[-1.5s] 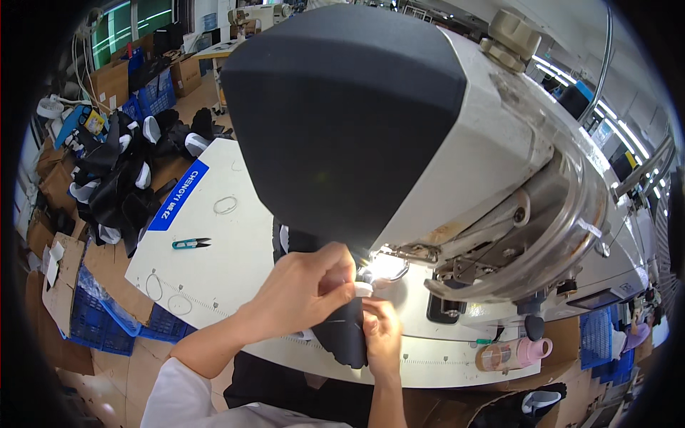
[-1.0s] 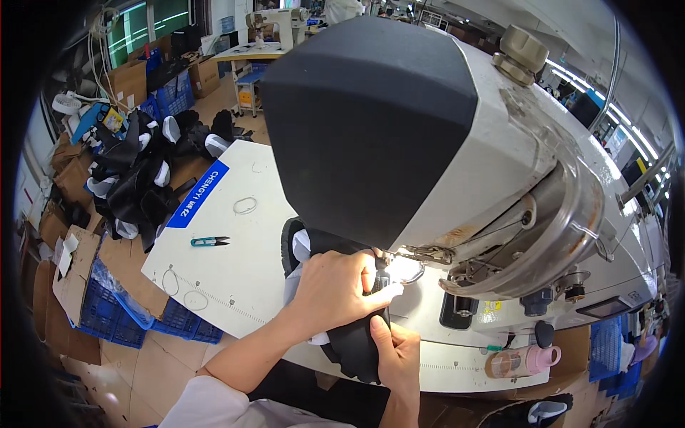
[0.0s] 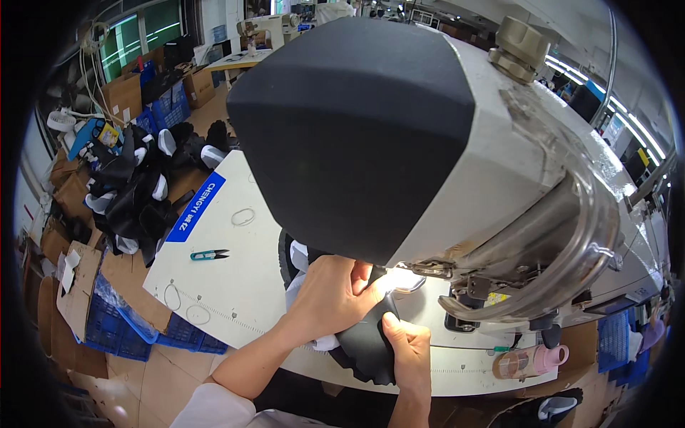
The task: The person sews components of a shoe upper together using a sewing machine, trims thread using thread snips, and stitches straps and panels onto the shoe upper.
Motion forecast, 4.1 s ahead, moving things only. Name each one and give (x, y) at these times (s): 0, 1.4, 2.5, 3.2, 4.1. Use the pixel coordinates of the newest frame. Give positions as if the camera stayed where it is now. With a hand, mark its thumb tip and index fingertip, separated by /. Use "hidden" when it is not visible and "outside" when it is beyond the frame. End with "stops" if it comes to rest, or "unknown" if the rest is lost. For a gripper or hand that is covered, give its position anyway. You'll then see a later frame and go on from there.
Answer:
black leather shoe upper: (355, 332) (358, 321) (365, 317) (282, 251) (337, 316)
left hand: (375, 286)/(364, 276) (356, 282)/(330, 294) (358, 268)/(330, 286) (245, 291)/(261, 271) (353, 281)/(353, 266)
right hand: (391, 317)/(378, 339) (400, 308)/(389, 322) (402, 304)/(392, 302) (317, 312)/(336, 288) (378, 344)/(386, 336)

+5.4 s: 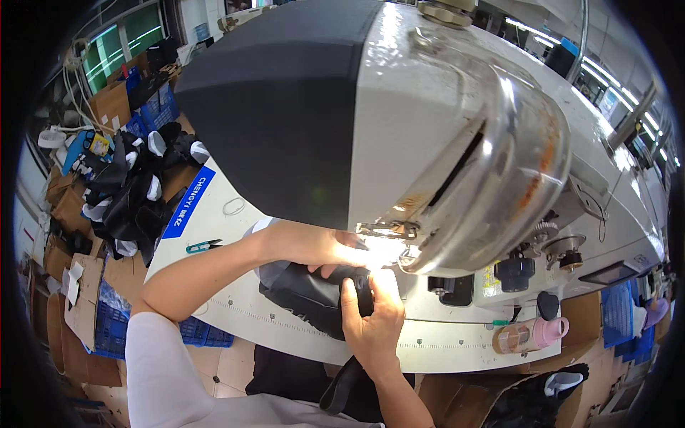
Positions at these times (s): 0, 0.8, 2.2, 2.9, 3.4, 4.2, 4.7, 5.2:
black leather shoe upper: (316, 294) (326, 290) (321, 279) (334, 294) (332, 287) (329, 276) (329, 275) (368, 288)
left hand: (370, 262)/(354, 265) (376, 252)/(349, 267) (355, 245)/(345, 246) (365, 261)/(364, 245) (365, 258)/(356, 245) (364, 253)/(350, 234) (365, 248)/(353, 226) (361, 306)/(353, 273)
right hand: (348, 285)/(359, 284) (367, 283)/(365, 278) (363, 278)/(368, 273) (370, 310)/(380, 305) (371, 303)/(375, 299) (369, 285)/(372, 281) (371, 280)/(373, 273) (411, 279)/(418, 268)

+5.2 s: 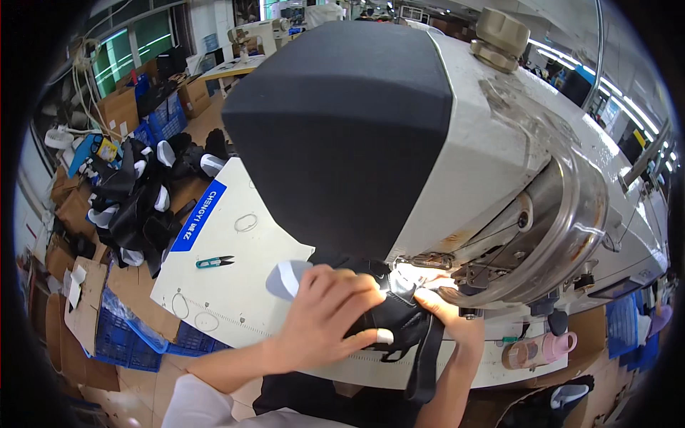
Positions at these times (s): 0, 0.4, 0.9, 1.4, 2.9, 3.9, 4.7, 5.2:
black leather shoe upper: (383, 308) (375, 306) (370, 305) (353, 283) (355, 292) (344, 280) (366, 292) (357, 285)
left hand: (379, 326)/(373, 295) (369, 319)/(367, 290) (355, 302)/(362, 272) (383, 380)/(403, 326) (341, 313)/(343, 292) (388, 327)/(393, 314) (351, 315)/(349, 297) (339, 288)/(338, 271)
right hand: (424, 297)/(430, 287) (420, 295)/(425, 280) (409, 297)/(417, 284) (422, 294)/(429, 283) (419, 270)/(415, 273) (413, 271)/(408, 266) (406, 272)/(410, 274) (407, 274)/(412, 277)

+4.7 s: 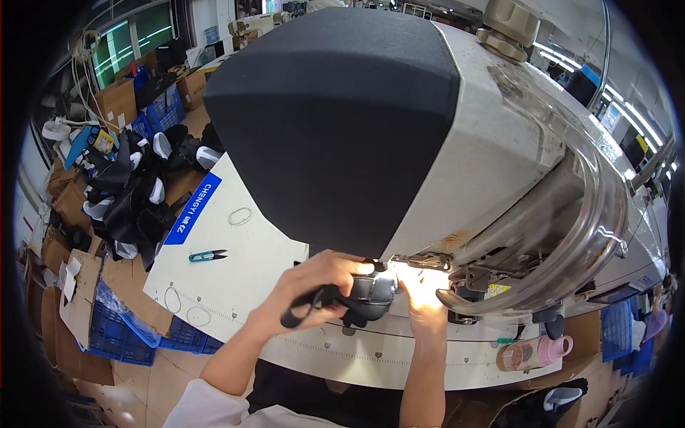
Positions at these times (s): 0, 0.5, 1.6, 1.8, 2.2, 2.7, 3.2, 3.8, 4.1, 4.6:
black leather shoe upper: (360, 291) (351, 283) (356, 285) (354, 280) (352, 282) (351, 281) (350, 280) (353, 280) (353, 279) (350, 293)
left hand: (344, 314)/(342, 296) (332, 286)/(332, 269) (340, 294)/(341, 274) (342, 288)/(341, 267) (344, 287)/(342, 266) (346, 286)/(344, 271) (342, 284)/(340, 273) (345, 281)/(342, 264) (344, 285)/(341, 266) (334, 310)/(331, 299)
right hand: (402, 271)/(405, 273) (402, 273)/(408, 276) (404, 271)/(402, 281) (402, 270)/(401, 277) (401, 268)/(404, 271) (399, 272)/(404, 273) (397, 280)/(404, 278) (403, 286)/(415, 291) (405, 287)/(418, 292) (404, 280)/(421, 262)

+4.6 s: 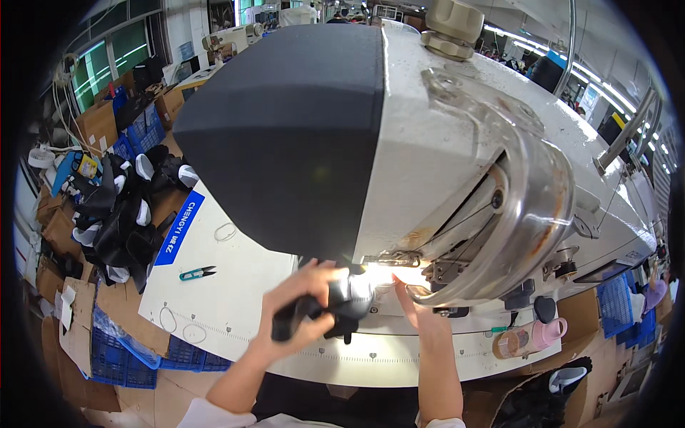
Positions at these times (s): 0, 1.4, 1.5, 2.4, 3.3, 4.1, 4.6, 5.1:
black leather shoe upper: (340, 297) (341, 292) (340, 290) (343, 286) (337, 286) (290, 264) (240, 330) (349, 338)
left hand: (325, 315)/(321, 304) (326, 297)/(321, 285) (325, 299)/(320, 288) (327, 291)/(327, 274) (331, 287)/(328, 274) (262, 249)/(236, 232) (155, 250)/(141, 187) (348, 266)/(355, 261)
right hand: (393, 281)/(408, 261) (389, 278)/(385, 270) (387, 278)/(384, 270) (417, 271)/(398, 259) (396, 271)/(402, 264) (350, 312)/(350, 301) (258, 394)/(266, 378) (385, 322)/(381, 322)

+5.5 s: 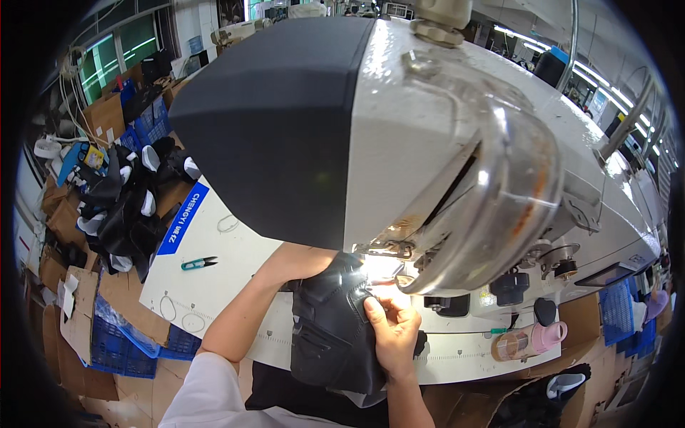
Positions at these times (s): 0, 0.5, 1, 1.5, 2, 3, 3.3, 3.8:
black leather shoe upper: (337, 323) (336, 323) (340, 327) (330, 328) (340, 327) (339, 322) (336, 315) (365, 361)
teal thread snips: (198, 263) (198, 263) (198, 263) (198, 263) (198, 263) (198, 263) (198, 263) (225, 288)
left hand: (355, 254)/(345, 242) (351, 244)/(346, 242) (355, 251)/(353, 249) (346, 239)/(347, 231) (351, 243)/(353, 232) (351, 230)/(352, 210) (285, 228)/(290, 212) (231, 296)/(232, 286)
right hand: (365, 304)/(370, 291) (369, 302)/(370, 294) (371, 303)/(372, 298) (363, 302)/(367, 303) (377, 298)/(375, 296) (381, 291)/(381, 295) (378, 292)/(378, 294) (367, 365)/(390, 354)

